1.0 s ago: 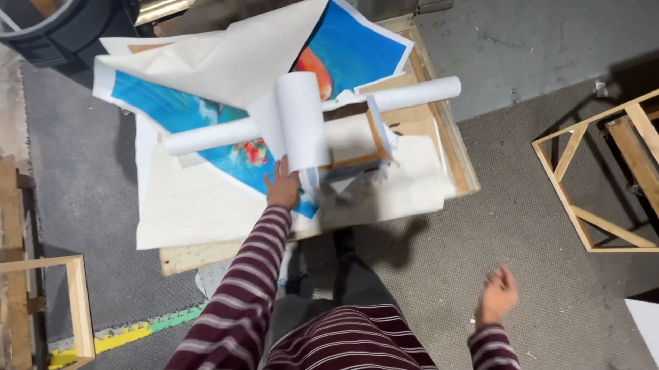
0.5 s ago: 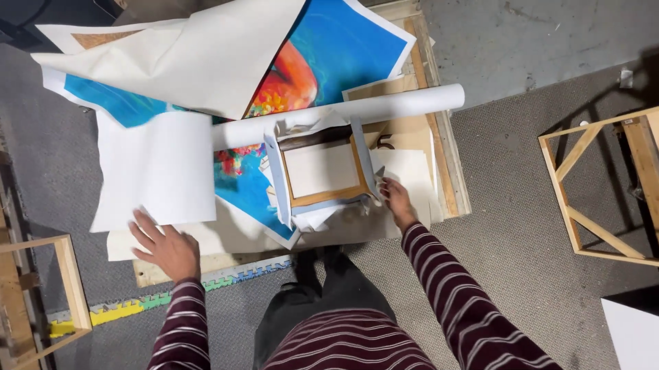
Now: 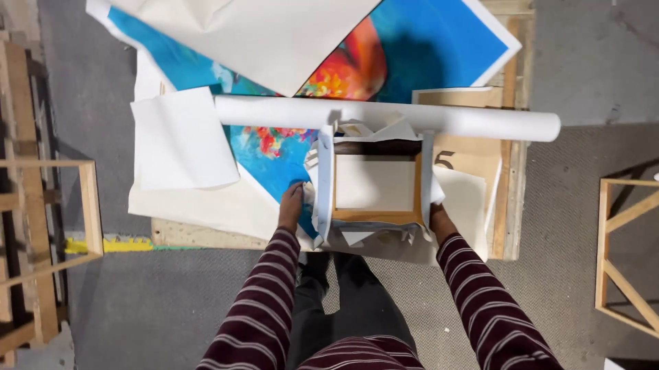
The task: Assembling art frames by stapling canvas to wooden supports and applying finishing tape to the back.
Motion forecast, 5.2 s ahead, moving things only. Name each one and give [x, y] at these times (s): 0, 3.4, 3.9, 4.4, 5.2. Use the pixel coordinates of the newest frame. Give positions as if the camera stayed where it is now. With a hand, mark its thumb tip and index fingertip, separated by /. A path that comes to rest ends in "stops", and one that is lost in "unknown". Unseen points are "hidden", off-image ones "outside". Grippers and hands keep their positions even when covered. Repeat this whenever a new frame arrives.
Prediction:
small blue-edged canvas frame: [376, 183] hidden hidden outside outside
stack of small white canvases: [373, 200] hidden hidden outside outside

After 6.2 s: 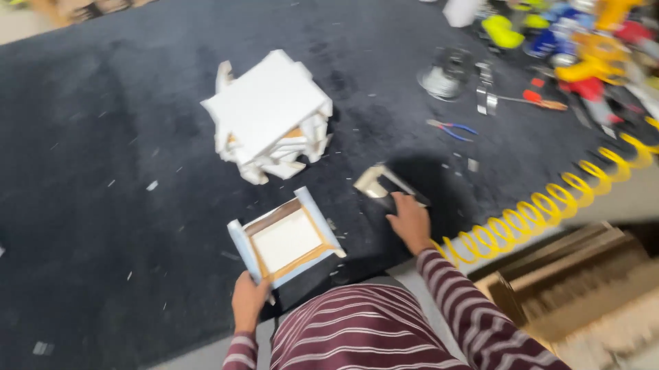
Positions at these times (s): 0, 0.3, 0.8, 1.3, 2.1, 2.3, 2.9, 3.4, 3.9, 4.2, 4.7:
small razor blade: [473, 164] [473, 164] [474, 164] [474, 166] [400, 182] [359, 206] [326, 203] stops
left hand: [268, 276]/[259, 284] [271, 281]/[263, 280] [262, 292]/[267, 290] [303, 269]/[300, 261] [289, 270]/[284, 273] [287, 248]/[285, 247] [323, 215]/[320, 217] stops
right hand: [386, 217]/[394, 194] [463, 170]/[473, 159] [474, 165]/[479, 162] [472, 167]/[473, 168] [403, 187]/[403, 176] [361, 209]/[359, 199] [330, 209]/[327, 202] stops

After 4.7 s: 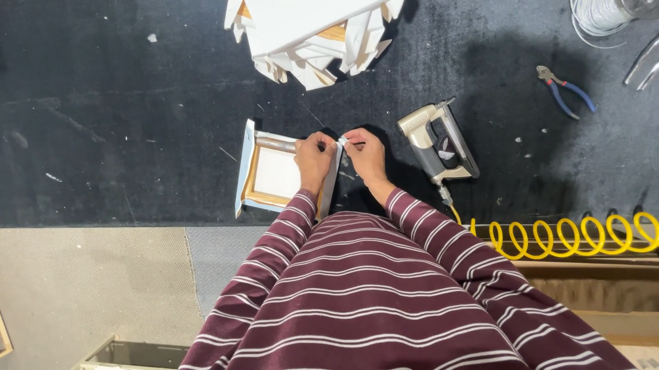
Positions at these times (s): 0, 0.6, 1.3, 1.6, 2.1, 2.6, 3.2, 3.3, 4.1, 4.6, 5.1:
small razor blade: [343, 141] [344, 147] [332, 141] [333, 136] [327, 134] [328, 149] [329, 178] [329, 182] [327, 208] [339, 230] [333, 210]
left hand: [337, 146]/[333, 147] [331, 143]/[329, 145] [324, 128]/[321, 130] [322, 128]/[318, 132] [326, 129]/[318, 134] [326, 128]/[318, 134] [328, 128]/[319, 133] [328, 128]/[319, 133] [327, 126]/[321, 132] [320, 129]/[318, 127] [329, 203]/[323, 203]
right hand: [347, 145]/[345, 136] [345, 150]/[345, 141] [331, 142]/[332, 134] [331, 141]/[332, 134] [327, 139]/[327, 133] [326, 152]/[326, 146] [327, 181]/[327, 174] [327, 186]/[328, 179] [324, 210]/[325, 205] [339, 232]/[339, 228] [332, 215]/[336, 208]

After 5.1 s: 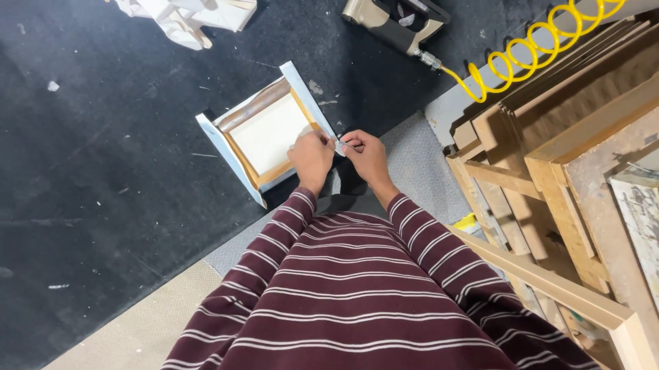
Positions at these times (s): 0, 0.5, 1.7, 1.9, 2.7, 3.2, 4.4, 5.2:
small blue-edged canvas frame: [268, 132] [269, 133] [272, 131] [273, 130] [271, 129] [271, 129] [271, 131] [293, 144]
small razor blade: [341, 143] [341, 145] [336, 134] [338, 134] [339, 140] [340, 142] [336, 134] [356, 112]
left hand: [332, 140]/[327, 145] [331, 137]/[323, 147] [333, 130]/[326, 143] [331, 131]/[325, 143] [328, 128]/[322, 140] [327, 128]/[321, 140] [319, 122]/[315, 133] [342, 129]/[343, 118]
right hand: [343, 148]/[342, 139] [345, 150]/[342, 142] [342, 137]/[337, 132] [340, 138]/[337, 132] [343, 143]/[345, 136] [343, 144]/[347, 139] [337, 141]/[341, 138] [356, 116]/[359, 114]

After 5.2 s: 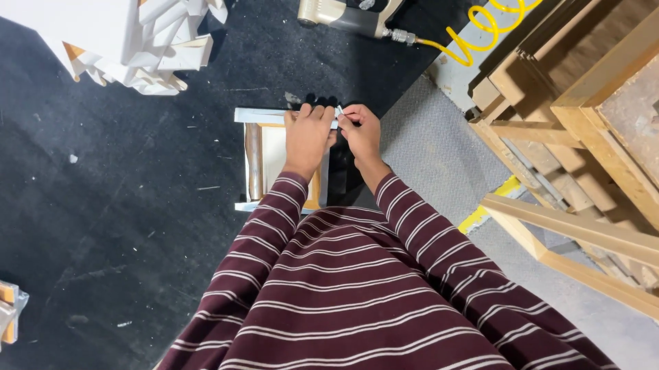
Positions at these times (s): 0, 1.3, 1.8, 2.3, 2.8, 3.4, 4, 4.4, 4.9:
small razor blade: [339, 112] [334, 108] [334, 110] [331, 110] [326, 118] [329, 120] [323, 131] [324, 142] [327, 170]
left hand: [330, 132]/[328, 122] [330, 108]/[329, 109] [329, 107]/[328, 110] [330, 109]/[328, 112] [328, 107]/[327, 110] [326, 107]/[325, 110] [321, 107]/[322, 111] [322, 102]/[320, 107] [312, 92]/[313, 95]
right hand: [339, 117]/[343, 113] [336, 111]/[335, 104] [336, 112]/[335, 105] [332, 112]/[332, 106] [328, 118]/[329, 112] [332, 122]/[331, 116] [331, 134]/[331, 135] [329, 145]/[330, 146] [326, 167]/[327, 170]

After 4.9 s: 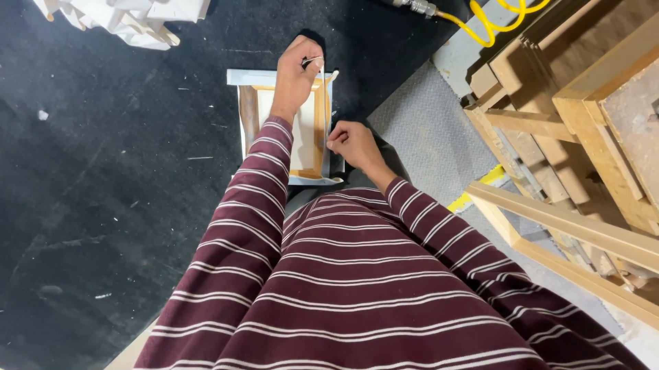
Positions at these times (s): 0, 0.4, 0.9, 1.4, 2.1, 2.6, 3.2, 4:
small blue-edged canvas frame: [283, 126] [281, 119] [274, 111] [273, 113] [272, 108] [274, 110] stops
small razor blade: [328, 145] [335, 158] [322, 162] [318, 165] [318, 162] [323, 164] [337, 159] [338, 152]
left hand: [320, 57]/[322, 61] [310, 41]/[312, 46] [311, 40]/[311, 46] [321, 54]/[321, 45] [319, 53]/[317, 39] [313, 55]/[314, 37] [295, 52]/[297, 44] [291, 46]/[291, 36]
right hand: [328, 142]/[329, 144] [333, 156]/[335, 156] [320, 161]/[322, 160] [318, 160]/[320, 159] [320, 161]/[321, 160] [327, 166]/[327, 164] [340, 160]/[340, 161] [338, 152]/[339, 153]

